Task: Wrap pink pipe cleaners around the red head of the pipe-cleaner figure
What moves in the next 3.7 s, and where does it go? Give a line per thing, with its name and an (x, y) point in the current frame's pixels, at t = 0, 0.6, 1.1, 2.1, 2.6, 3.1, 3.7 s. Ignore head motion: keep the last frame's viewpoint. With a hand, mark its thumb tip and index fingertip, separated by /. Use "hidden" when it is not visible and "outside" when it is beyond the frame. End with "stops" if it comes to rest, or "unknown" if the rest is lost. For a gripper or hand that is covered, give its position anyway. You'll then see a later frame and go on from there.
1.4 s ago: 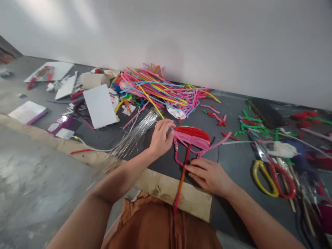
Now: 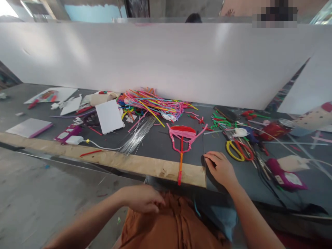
red and pink pipe-cleaner figure: (182, 140) (182, 139) (183, 131) (188, 129) stops
left hand: (158, 209)/(164, 212) (162, 154)/(166, 153) (187, 144)/(185, 145) (190, 142)/(189, 144) (187, 138)/(189, 141) (188, 143)/(187, 144) (188, 142)/(189, 143)
right hand: (208, 159)/(204, 157) (193, 148)/(187, 146) (197, 140)/(192, 138) (196, 141)/(190, 140) (195, 142)/(190, 141) (194, 143)/(189, 142) (195, 141)/(190, 139)

